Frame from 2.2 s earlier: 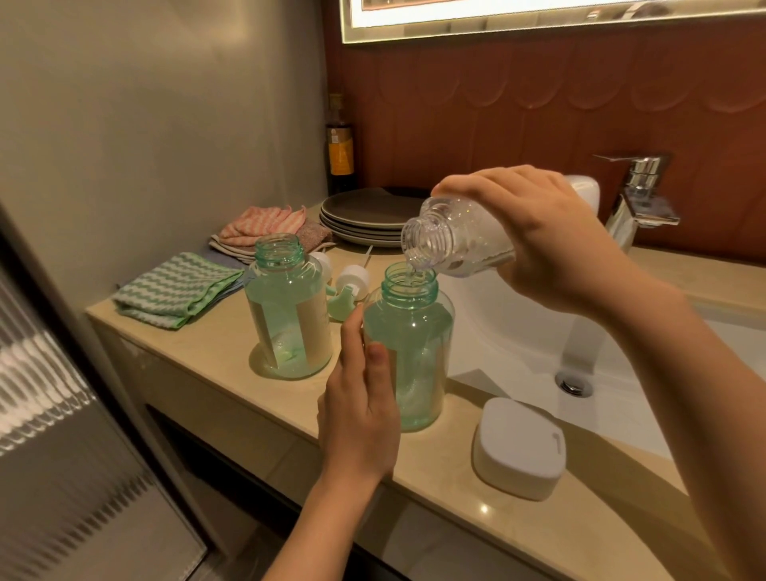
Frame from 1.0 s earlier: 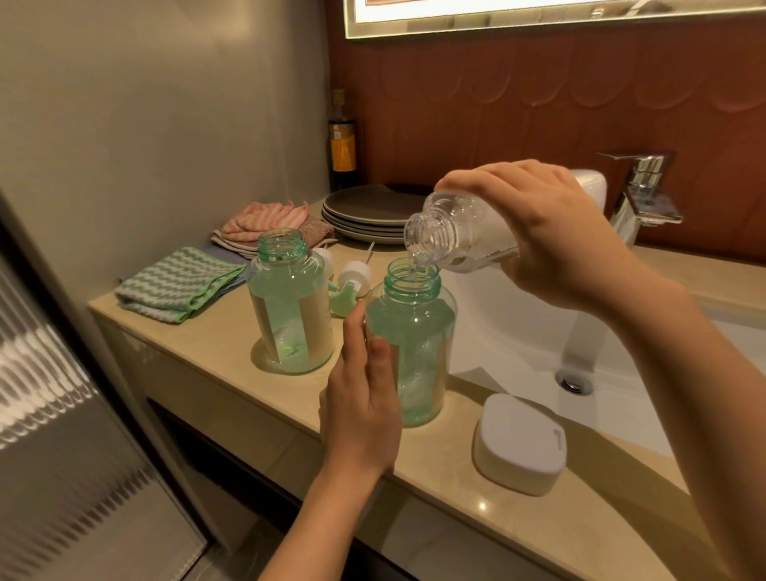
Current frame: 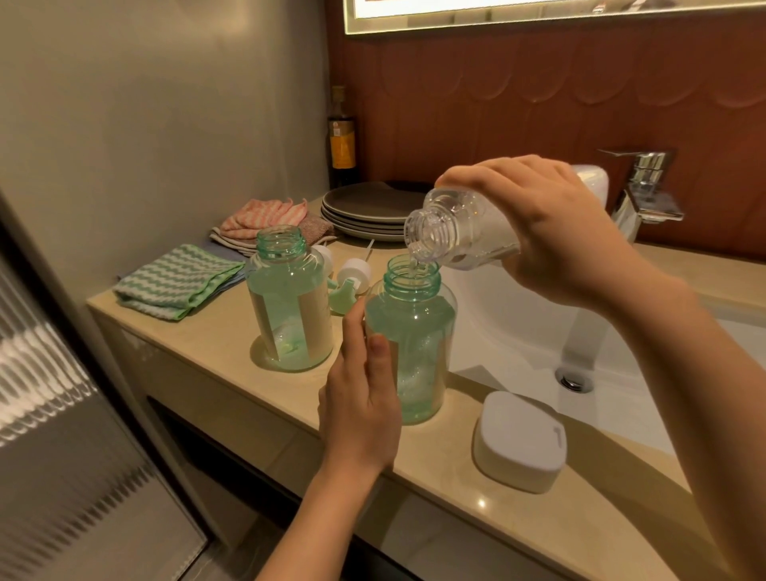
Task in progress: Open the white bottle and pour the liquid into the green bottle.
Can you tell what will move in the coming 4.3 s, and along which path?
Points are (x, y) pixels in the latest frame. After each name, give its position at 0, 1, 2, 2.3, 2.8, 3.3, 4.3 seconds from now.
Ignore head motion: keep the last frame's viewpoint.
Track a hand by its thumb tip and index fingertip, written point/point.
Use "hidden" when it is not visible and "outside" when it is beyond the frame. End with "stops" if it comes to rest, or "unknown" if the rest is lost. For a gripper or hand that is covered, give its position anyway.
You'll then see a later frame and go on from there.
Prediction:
clear white plastic bottle: (499, 217) (499, 217) (500, 216) (501, 216) (503, 215) (504, 215) (506, 243)
left hand: (389, 343)/(388, 289) (382, 335)/(378, 283) (384, 339)/(379, 285) (385, 339)/(379, 285) (383, 340)/(379, 284) (382, 338)/(377, 285) (366, 335)/(370, 300)
right hand: (499, 245)/(443, 176) (497, 242)/(442, 174) (492, 245)/(442, 174) (492, 245)/(441, 175) (499, 242)/(442, 174) (505, 238)/(444, 171) (498, 287)/(454, 183)

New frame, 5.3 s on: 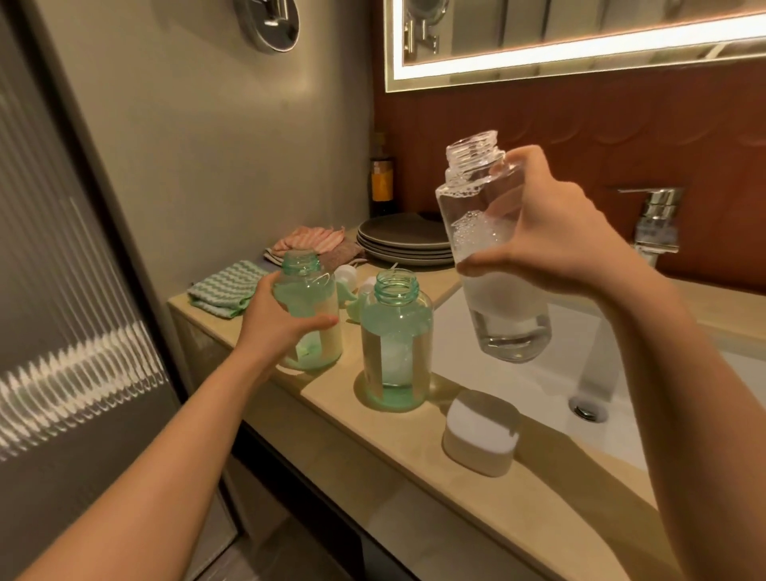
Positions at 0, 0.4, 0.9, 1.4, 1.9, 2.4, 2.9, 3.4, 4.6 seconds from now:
clear white plastic bottle: (494, 252) (502, 257) (514, 255) (509, 262) (507, 273) (497, 272) (495, 258) (499, 258) (495, 244)
green translucent bottle: (396, 341) (396, 341) (364, 314) (327, 284) (319, 292) (318, 298) stops
green translucent bottle: (308, 311) (290, 307) (439, 359) (376, 320) (378, 317) (396, 349) (398, 346) stops
left hand: (338, 317)/(288, 271) (330, 316)/(309, 263) (462, 381)/(478, 313) (407, 333)/(401, 279) (418, 334)/(382, 282) (449, 369)/(391, 298) (437, 360)/(390, 297) (427, 358)/(391, 299) (425, 356)/(392, 298)
right hand: (451, 267)/(491, 166) (456, 273)/(491, 177) (468, 270)/(504, 178) (465, 275)/(496, 180) (461, 288)/(483, 196) (482, 304)/(453, 208) (499, 285)/(446, 213) (499, 274)/(443, 218) (502, 262)/(437, 209)

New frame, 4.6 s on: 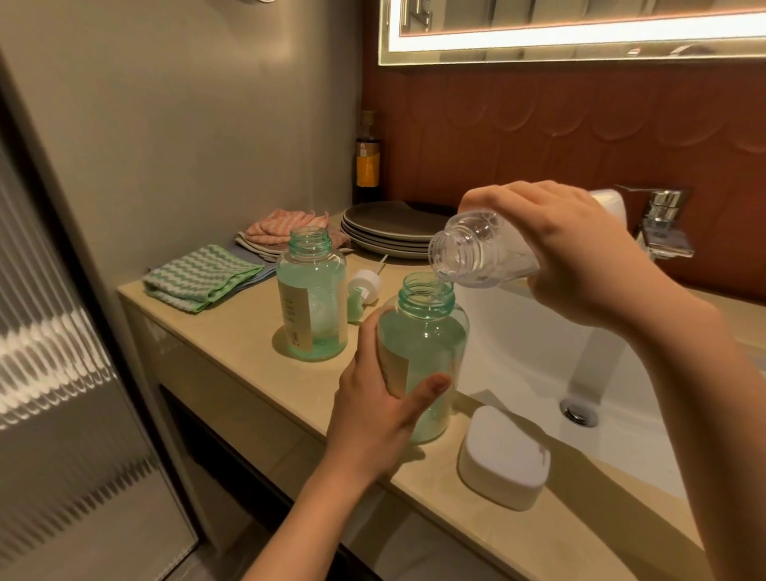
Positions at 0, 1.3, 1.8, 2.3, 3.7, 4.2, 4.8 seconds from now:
left hand: (454, 374)/(404, 298) (455, 375)/(404, 299) (406, 355)/(410, 299) stops
right hand: (527, 261)/(459, 196) (534, 257)/(460, 198) (532, 260)/(459, 199) (534, 256)/(459, 197) (544, 251)/(460, 195) stops

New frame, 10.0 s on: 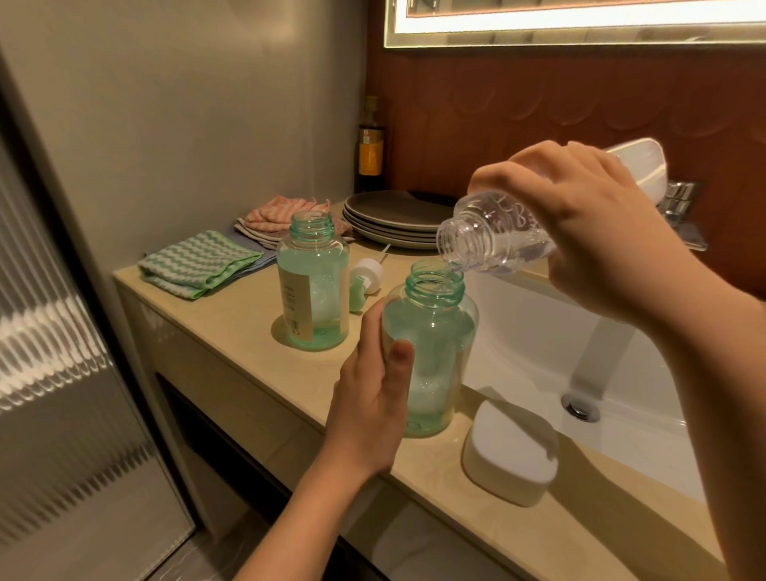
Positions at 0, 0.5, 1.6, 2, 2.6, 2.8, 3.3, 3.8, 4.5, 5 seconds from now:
clear white plastic bottle: (547, 210) (547, 207) (554, 202) (557, 211) (569, 205) (572, 200) (578, 190) (583, 175) (567, 125) (514, 94)
left hand: (412, 348)/(417, 285) (412, 347)/(417, 283) (422, 358)/(409, 287) (428, 350)/(408, 284) (425, 350)/(406, 288) (420, 358)/(408, 292) (419, 362)/(409, 290) (419, 364)/(408, 290) (420, 365)/(412, 290) (426, 365)/(420, 337)
right hand: (562, 231)/(479, 181) (560, 226)/(480, 179) (560, 226)/(483, 178) (560, 237)/(487, 185) (560, 238)/(491, 181) (560, 232)/(489, 180) (560, 221)/(488, 177) (543, 211)/(484, 176) (507, 199)/(443, 162) (489, 174)/(414, 171)

